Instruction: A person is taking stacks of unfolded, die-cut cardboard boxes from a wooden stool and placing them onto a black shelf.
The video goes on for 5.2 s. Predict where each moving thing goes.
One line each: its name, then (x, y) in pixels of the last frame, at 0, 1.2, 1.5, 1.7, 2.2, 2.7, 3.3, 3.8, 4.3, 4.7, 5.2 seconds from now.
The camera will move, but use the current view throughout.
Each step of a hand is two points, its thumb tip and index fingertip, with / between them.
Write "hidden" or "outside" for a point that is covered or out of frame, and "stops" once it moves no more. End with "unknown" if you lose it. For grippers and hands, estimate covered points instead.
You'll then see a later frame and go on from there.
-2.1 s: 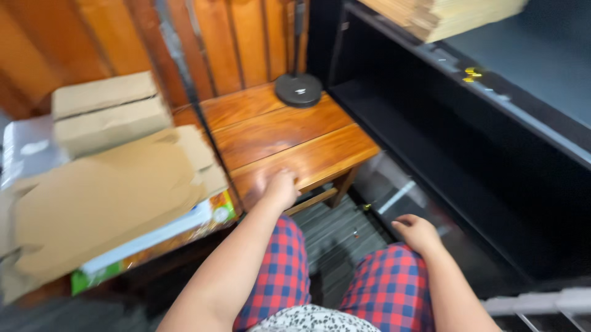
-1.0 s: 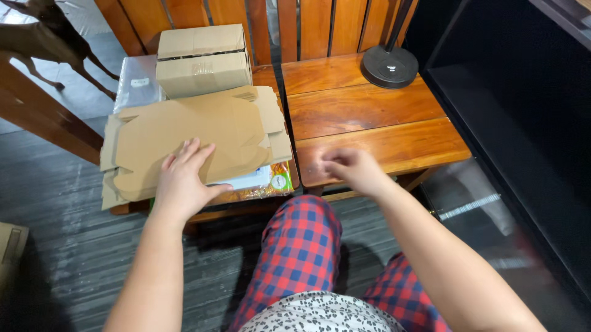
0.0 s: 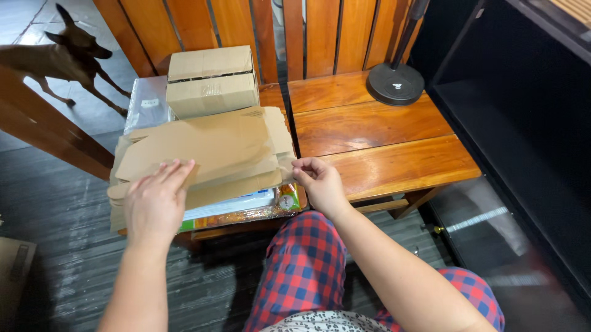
stack of flat cardboard box blanks: (203, 152) (234, 158) (244, 149) (242, 150) (292, 155) (362, 152) (416, 169) (398, 168) (399, 167) (406, 175) (402, 182)
left hand: (179, 185)/(193, 164) (198, 136)/(203, 132) (232, 148)/(242, 134) (268, 210)/(262, 198) (246, 208)/(244, 198) (245, 213)/(244, 193) (268, 192)/(265, 187) (365, 204)/(365, 184) (362, 191)/(353, 170) (344, 176)/(319, 152) (347, 186)/(335, 179)
right hand: (294, 172)/(294, 163) (312, 149)/(334, 110) (303, 141)/(290, 127) (307, 142)/(293, 131) (358, 149)/(348, 135) (427, 149)/(432, 145) (495, 198)/(504, 195) (454, 211)/(450, 216) (456, 200)/(453, 205) (464, 213)/(459, 217) (469, 216)/(468, 213)

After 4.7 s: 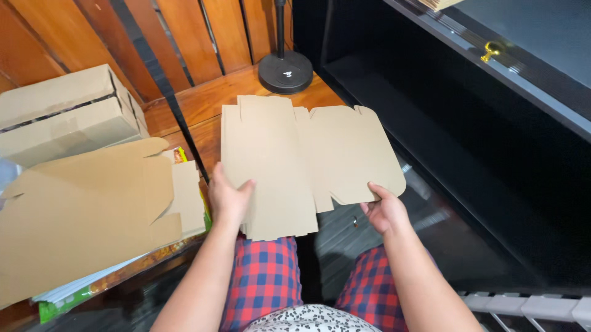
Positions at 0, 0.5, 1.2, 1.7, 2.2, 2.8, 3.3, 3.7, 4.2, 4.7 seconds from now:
stack of flat cardboard box blanks: (305, 164) (301, 173) (333, 160) (337, 161) (352, 185) (332, 183) (312, 180) (309, 179) (311, 168) (307, 158)
left hand: (251, 181)/(218, 164) (255, 191)/(243, 186) (343, 205)/(349, 202) (360, 228)/(359, 231) (282, 209)/(286, 188) (267, 243)/(289, 206) (275, 245)/(293, 199) (271, 227)/(291, 193) (282, 224)/(296, 201) (293, 213)/(297, 192)
right hand: (370, 181)/(369, 186) (373, 183)/(374, 180) (435, 234)/(391, 239) (368, 217)/(360, 221) (419, 228)/(426, 230) (412, 186)/(410, 180) (387, 142)/(379, 147) (370, 204)/(370, 187) (374, 183)/(374, 157) (378, 162)/(380, 146)

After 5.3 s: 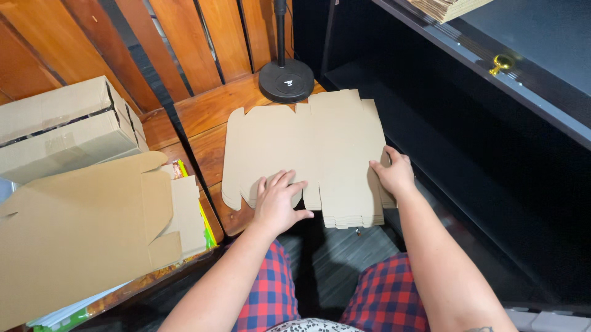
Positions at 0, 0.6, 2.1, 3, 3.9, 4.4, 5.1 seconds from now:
stack of flat cardboard box blanks: (307, 157) (316, 159) (322, 171) stops
left hand: (310, 216)/(306, 184) (308, 205)/(305, 183) stops
right hand: (373, 162)/(386, 148) (382, 180)/(393, 175) (402, 192)/(399, 187) (396, 188)/(397, 187) (403, 184)/(404, 176) (397, 188)/(407, 173) (368, 182)/(366, 173)

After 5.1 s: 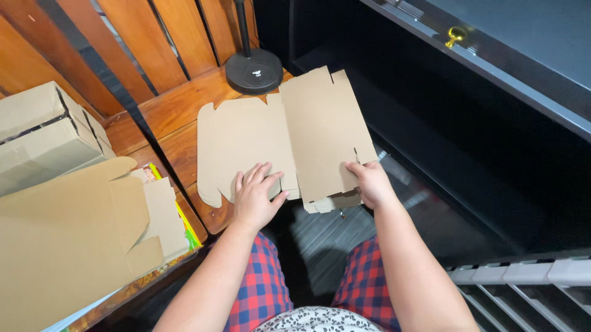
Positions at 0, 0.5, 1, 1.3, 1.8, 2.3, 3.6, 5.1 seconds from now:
single die-cut cardboard box blank: (294, 140) (311, 137) (331, 140) (309, 143) (304, 152) (304, 154) (288, 158) (584, 15)
left hand: (286, 193)/(282, 175) (278, 186)/(272, 173) (278, 187)/(272, 174) (274, 186)/(269, 173) (270, 180)/(265, 166) (277, 190)/(273, 174) (237, 197)/(205, 187) (424, 33)/outside
right hand: (344, 165)/(342, 156) (367, 166)/(370, 158) (396, 162)/(403, 146) (351, 180)/(350, 147) (345, 177)/(353, 166) (334, 160)/(336, 154) (350, 159)/(355, 158) outside

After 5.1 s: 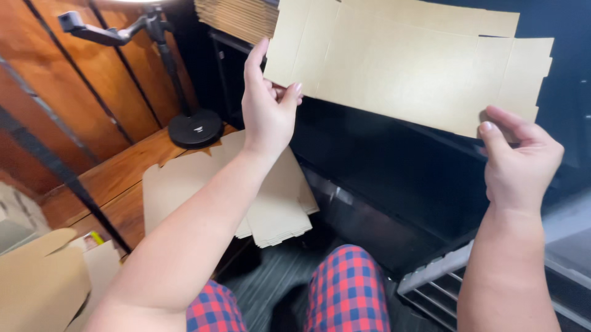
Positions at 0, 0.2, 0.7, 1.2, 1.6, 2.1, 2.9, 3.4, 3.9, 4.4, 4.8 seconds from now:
single die-cut cardboard box blank: (406, 65) (432, 58) (435, 70) (430, 72) (431, 72) (432, 72) (312, 88) stops
left hand: (295, 88)/(264, 44) (323, 66)/(326, 48) (346, 71)/(344, 53) (346, 71)/(349, 69) (381, 84)/(386, 78) (386, 86)/(391, 84) (316, 136)/(317, 122) (188, 232)/(178, 223) (181, 239)/(150, 231) (178, 241)/(144, 230) (178, 239)/(135, 234)
right hand: (484, 123)/(491, 108) (497, 123)/(500, 109) (473, 125)/(489, 112) (472, 123)/(484, 121) (471, 123)/(483, 124) (469, 121)/(483, 123) (485, 133)/(493, 132) (314, 204)/(314, 198) (304, 212)/(313, 200) stops

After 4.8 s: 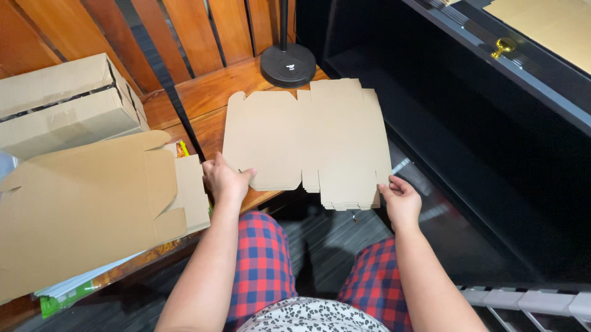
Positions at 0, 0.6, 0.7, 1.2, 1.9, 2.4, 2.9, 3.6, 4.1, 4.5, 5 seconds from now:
single die-cut cardboard box blank: (309, 140) (309, 136) (311, 135) (333, 136) (357, 135) (358, 135) (356, 135) (355, 181) (349, 162) (344, 145) (338, 147)
left hand: (253, 171)/(217, 154) (237, 145)/(208, 142) (228, 139)/(219, 136) (312, 124)/(308, 120) (338, 167)/(324, 152) (332, 165)/(318, 152) (331, 163)/(325, 152) (307, 159)/(319, 145) (264, 113)/(295, 119) (290, 148)/(287, 136) (287, 149)/(277, 140)
right hand: (380, 186)/(391, 178) (393, 170)/(398, 168) (394, 169)/(399, 166) (396, 163)/(400, 163) (431, 146)/(404, 153) (388, 160)/(395, 160) (393, 164)/(400, 164) (434, 166)/(438, 160) (417, 178)/(422, 162) (398, 170)/(405, 159) (385, 170)/(392, 164)

